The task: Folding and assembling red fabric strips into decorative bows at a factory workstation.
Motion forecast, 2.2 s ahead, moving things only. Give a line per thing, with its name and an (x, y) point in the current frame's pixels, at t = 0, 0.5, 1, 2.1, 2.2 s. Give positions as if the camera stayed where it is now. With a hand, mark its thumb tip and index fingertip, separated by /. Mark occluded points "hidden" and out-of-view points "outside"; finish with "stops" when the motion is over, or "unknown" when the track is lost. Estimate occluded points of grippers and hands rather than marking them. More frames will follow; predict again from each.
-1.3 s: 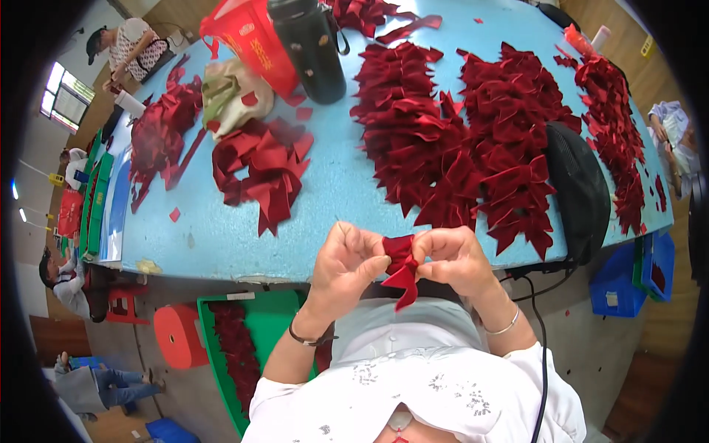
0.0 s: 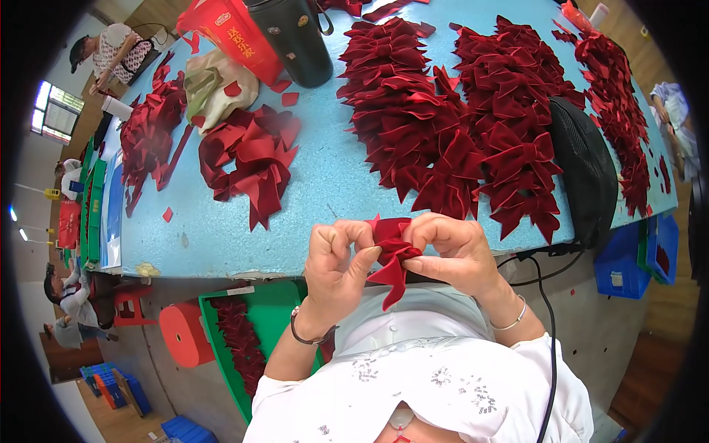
red fabric bow: (392, 255) (385, 252) (391, 245) (386, 241) (386, 241)
left hand: (379, 250)/(345, 251) (370, 249)/(335, 252) (381, 255)/(353, 248) (381, 253)/(354, 262) (381, 252)/(355, 263)

